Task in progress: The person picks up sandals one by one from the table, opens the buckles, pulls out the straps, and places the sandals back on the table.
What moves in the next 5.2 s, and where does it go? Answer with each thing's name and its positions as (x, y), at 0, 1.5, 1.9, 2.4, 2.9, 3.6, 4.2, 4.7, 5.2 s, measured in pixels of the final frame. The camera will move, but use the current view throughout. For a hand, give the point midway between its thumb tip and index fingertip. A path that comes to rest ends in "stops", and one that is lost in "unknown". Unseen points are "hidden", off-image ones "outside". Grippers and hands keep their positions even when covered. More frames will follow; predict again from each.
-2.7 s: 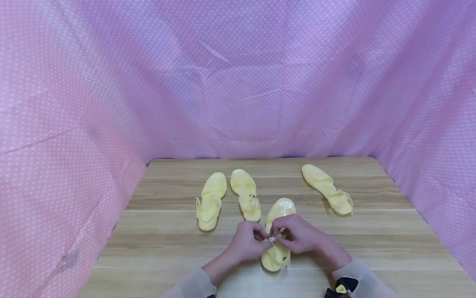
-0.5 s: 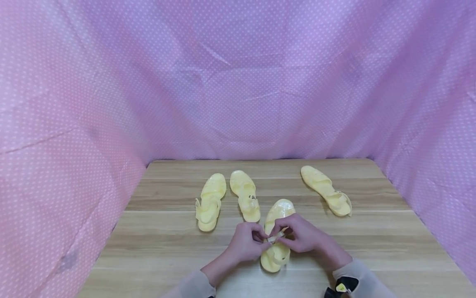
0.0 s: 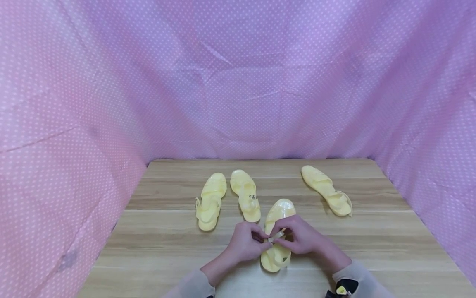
left hand: (269, 246) (269, 240) stops

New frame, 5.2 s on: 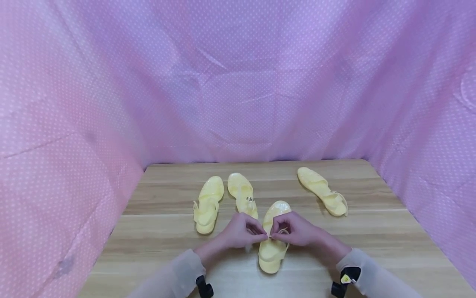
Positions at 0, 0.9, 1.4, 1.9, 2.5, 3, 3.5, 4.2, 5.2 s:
pale yellow sandal: (274, 237) (275, 236) (275, 236) (274, 236) (271, 231) (269, 228) (270, 230) stops
right hand: (272, 239) (272, 242) (272, 242) (271, 242) (267, 238) (263, 234) (266, 237) stops

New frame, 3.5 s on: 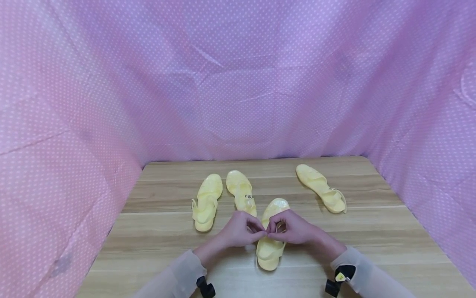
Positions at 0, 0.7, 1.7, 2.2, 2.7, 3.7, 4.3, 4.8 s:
pale yellow sandal: (273, 233) (280, 246) (281, 242) (281, 245) (282, 247) (286, 214) (280, 204) (282, 207)
left hand: (265, 237) (266, 240) (266, 239) (268, 242) (273, 258) (278, 217) stops
right hand: (270, 240) (270, 243) (270, 242) (274, 229) (284, 222) (287, 189) stops

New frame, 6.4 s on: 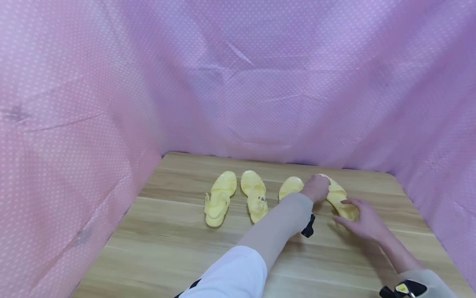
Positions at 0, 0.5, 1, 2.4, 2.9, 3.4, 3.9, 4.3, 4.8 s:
pale yellow sandal: (338, 197) (340, 197) (343, 193) (279, 247) (280, 249) (279, 249) stops
left hand: (327, 191) (329, 190) (319, 185) (258, 248) (283, 243) (289, 248) stops
right hand: (340, 212) (345, 214) (345, 207) (288, 263) (297, 245) (295, 244) stops

